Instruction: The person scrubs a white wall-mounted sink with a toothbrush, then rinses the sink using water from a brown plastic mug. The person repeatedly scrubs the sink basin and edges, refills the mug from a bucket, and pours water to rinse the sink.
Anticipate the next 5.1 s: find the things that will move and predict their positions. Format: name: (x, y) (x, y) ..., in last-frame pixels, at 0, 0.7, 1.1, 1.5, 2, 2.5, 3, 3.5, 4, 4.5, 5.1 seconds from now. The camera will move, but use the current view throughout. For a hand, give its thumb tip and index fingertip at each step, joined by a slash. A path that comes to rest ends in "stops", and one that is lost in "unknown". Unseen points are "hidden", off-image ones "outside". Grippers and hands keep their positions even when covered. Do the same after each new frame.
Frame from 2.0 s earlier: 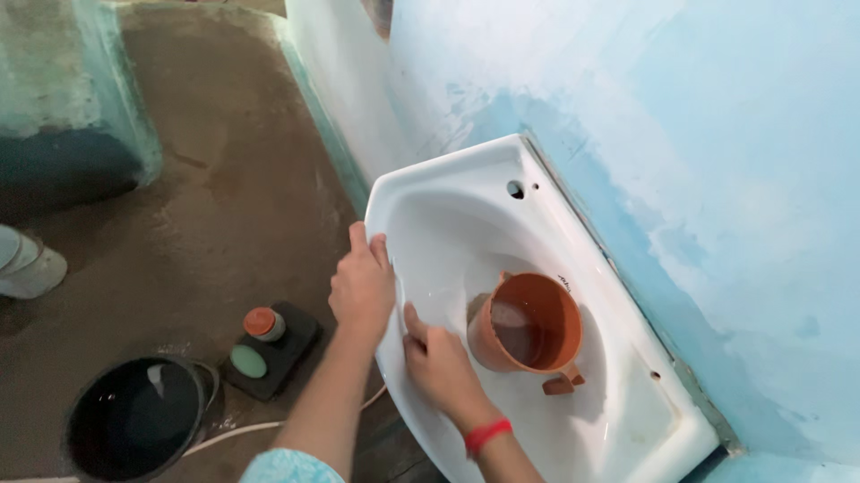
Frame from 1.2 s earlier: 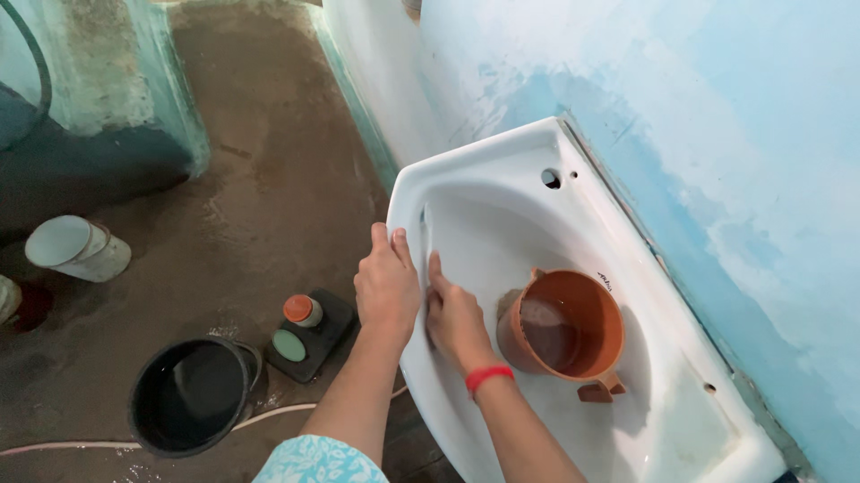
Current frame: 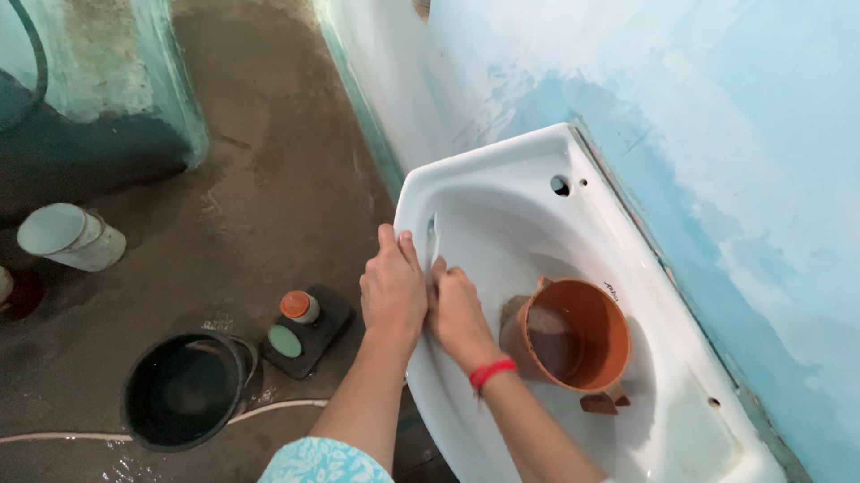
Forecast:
white toothbrush: (433, 258) (452, 242) (444, 242) (409, 195) (410, 210) (409, 199) (467, 188) (503, 180) (479, 171) (418, 194) (410, 220)
right hand: (430, 283)/(435, 257) (446, 253)/(447, 242) (453, 229)/(445, 232) (425, 198)/(412, 197) (424, 207)/(414, 207) (427, 203)/(417, 199) (471, 190)/(466, 180) (498, 186)/(495, 174) (477, 177)/(474, 173) (429, 193)/(423, 192) (418, 210)/(414, 218)

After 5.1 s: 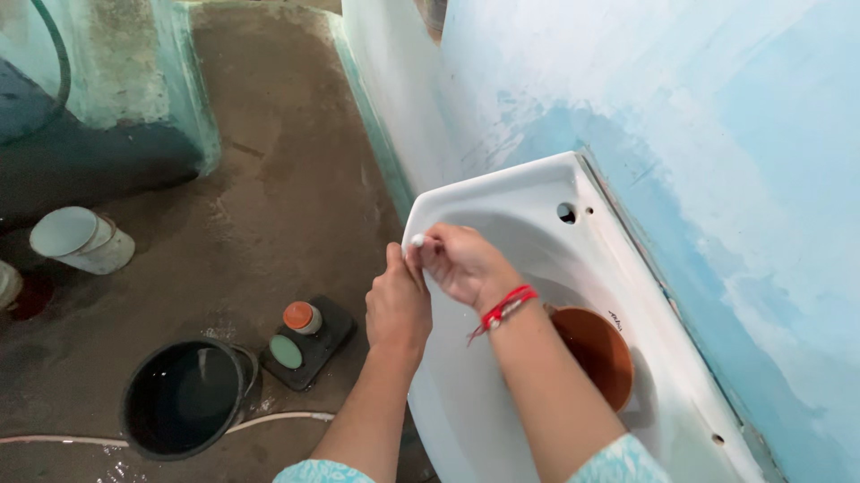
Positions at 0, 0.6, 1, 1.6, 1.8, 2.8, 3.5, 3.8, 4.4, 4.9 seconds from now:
white toothbrush: (422, 241) (447, 232) (436, 238) (434, 241) (429, 244) (487, 232) (484, 287) (476, 245) (496, 237) (493, 238)
right hand: (430, 232)/(427, 239) (452, 263)/(462, 220) (434, 268)/(444, 224) (435, 262)/(439, 224) (440, 267)/(442, 223) (474, 246)/(494, 216) (488, 277)/(482, 275) (490, 252)/(483, 245) (501, 245)/(500, 231) (504, 243)/(497, 229)

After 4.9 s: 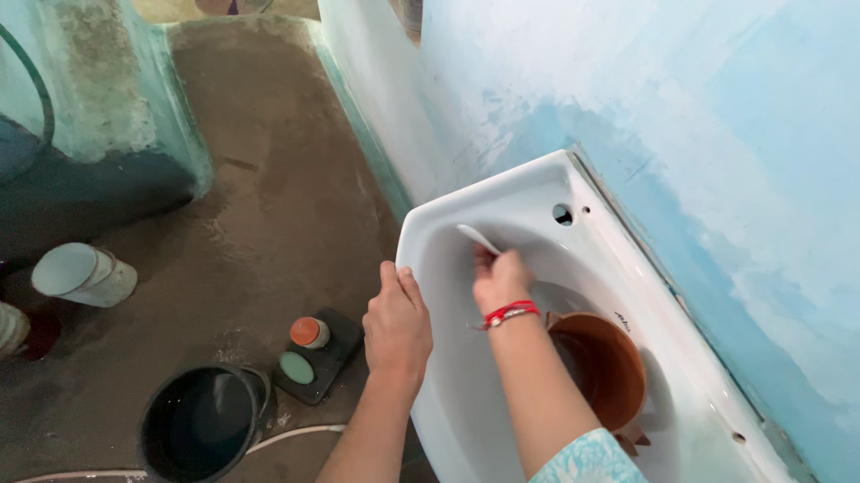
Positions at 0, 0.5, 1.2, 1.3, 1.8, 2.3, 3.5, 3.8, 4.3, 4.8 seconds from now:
white toothbrush: (489, 246) (475, 244) (454, 244) (454, 242) (466, 240) (513, 231) (462, 404) (470, 436) (446, 399) (414, 341)
left hand: (406, 269)/(403, 286) (408, 265)/(403, 279) (407, 265)/(402, 281) (407, 266)/(401, 279) (407, 268)/(404, 283) (405, 265)/(404, 282) (404, 263)/(399, 275) (403, 306)/(380, 270) (409, 319)/(392, 292) (413, 307)/(398, 290)
right hand: (501, 250)/(493, 236) (492, 249)/(487, 239) (468, 244)/(457, 237) (469, 241)/(461, 235) (491, 239)/(486, 234) (517, 232)/(514, 220) (443, 394)/(449, 396) (463, 439)/(466, 447) (456, 431)/(448, 373) (417, 354)/(420, 320)

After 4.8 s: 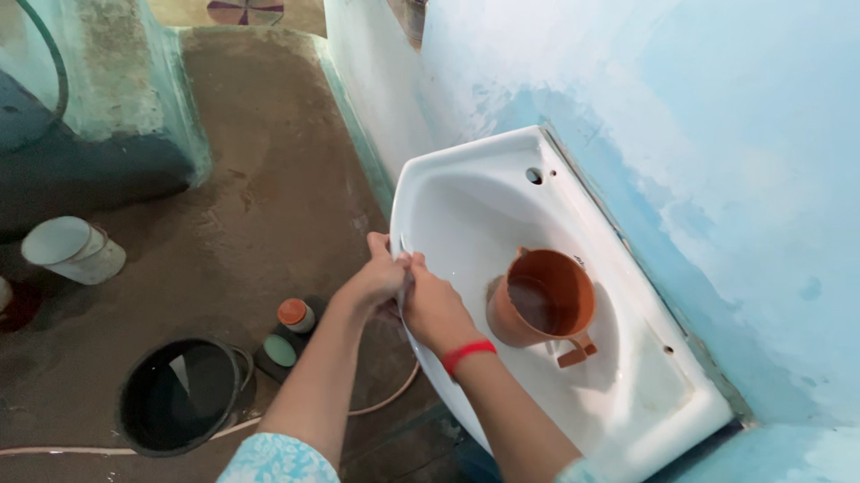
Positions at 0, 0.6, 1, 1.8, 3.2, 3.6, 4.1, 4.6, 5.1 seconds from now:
white toothbrush: (407, 275) (410, 265) (418, 230) (418, 318) (394, 282) (425, 250) (421, 238) (436, 246) (464, 160)
left hand: (407, 250)/(394, 239) (409, 251)/(396, 251) (408, 245)/(393, 246) (386, 250)/(380, 233) (385, 264)/(399, 273) (347, 292)/(354, 282) (348, 255)/(362, 261) (352, 228)/(371, 242) (428, 211)/(402, 188)
right hand: (410, 283)/(412, 260) (419, 284)/(420, 252) (415, 244)/(423, 210) (427, 338)/(421, 297) (412, 308)/(396, 252) (404, 269)/(406, 265) (402, 273)/(403, 264) (403, 251)/(408, 248) (475, 176)/(453, 150)

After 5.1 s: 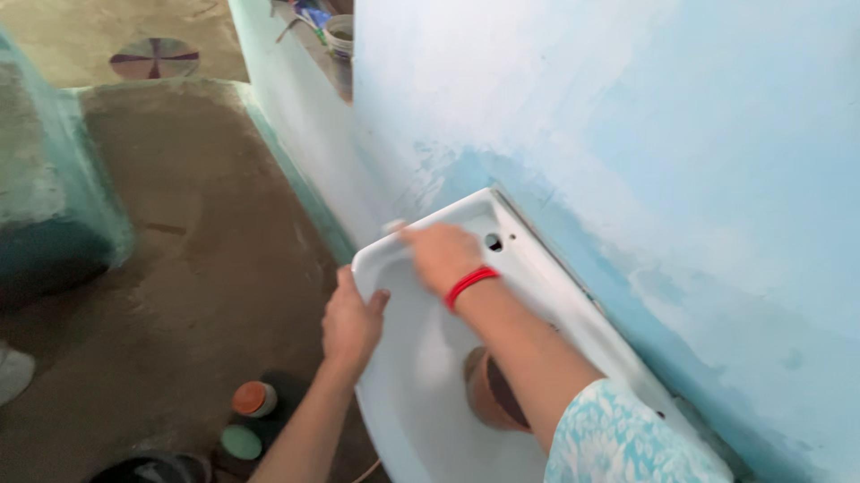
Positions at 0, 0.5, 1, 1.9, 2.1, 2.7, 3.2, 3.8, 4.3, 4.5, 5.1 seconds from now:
white toothbrush: (414, 235) (392, 238) hidden hidden hidden (426, 218) (387, 317) (404, 237) (379, 260) (388, 326) (393, 386)
left hand: (384, 292)/(354, 269) (381, 299)/(354, 280) (382, 301)/(355, 284) (380, 299)/(347, 274) (376, 297)/(348, 282) (380, 295)/(354, 278) (376, 302)/(352, 265) (381, 299)/(348, 254) (377, 286)/(356, 262) (368, 280)/(347, 249) (384, 311)/(338, 274)
right hand: (427, 251)/(402, 225) (404, 258)/(376, 247) (428, 239)/(425, 242) (374, 271)/(359, 264) (454, 232)/(442, 228) (429, 244)/(414, 213) (387, 362)/(384, 300) (435, 267)/(411, 225) (380, 291)/(381, 245) (381, 341)/(391, 303) (396, 393)/(384, 351)

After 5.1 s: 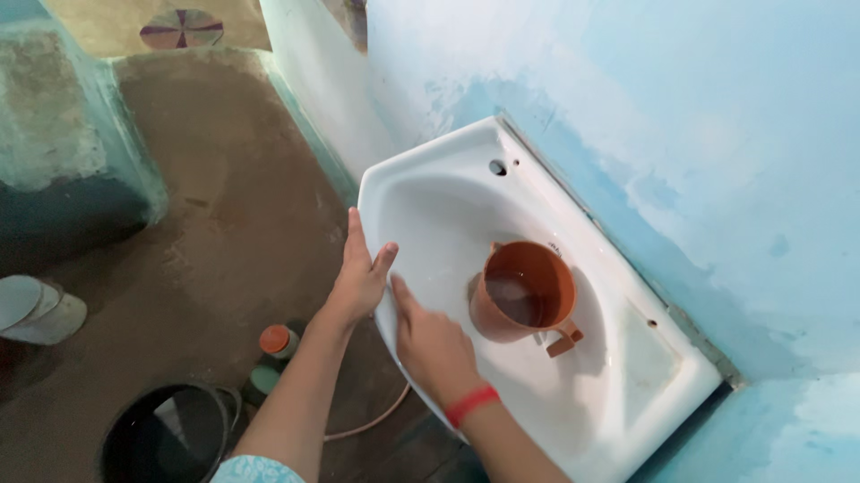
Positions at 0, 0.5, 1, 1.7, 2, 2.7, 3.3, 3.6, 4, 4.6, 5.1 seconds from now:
white toothbrush: (398, 293) (444, 333) (466, 324) stops
brown plastic mug: (523, 291) (523, 291) (517, 289) (477, 187) (531, 180) (474, 165) (497, 160) (493, 149) (469, 152) (462, 216) (485, 240)
left hand: (395, 242)/(352, 210) (388, 253)/(345, 213) (382, 260)/(346, 215) (392, 270)/(353, 228) (393, 268)/(357, 231) (420, 201)/(428, 162) (418, 190)/(392, 201) (427, 182)/(414, 172) (405, 200)/(379, 210) (405, 190)/(376, 204) (399, 195)/(366, 190)
right hand: (404, 312)/(394, 277) (452, 342)/(438, 313) (484, 326)/(503, 332) (464, 208)/(483, 203) (530, 200)/(544, 201) (457, 195)/(483, 205) (472, 176)/(485, 182) (485, 183)/(503, 189) (454, 191)/(476, 196) (471, 273)/(483, 275) (491, 300)/(494, 288)

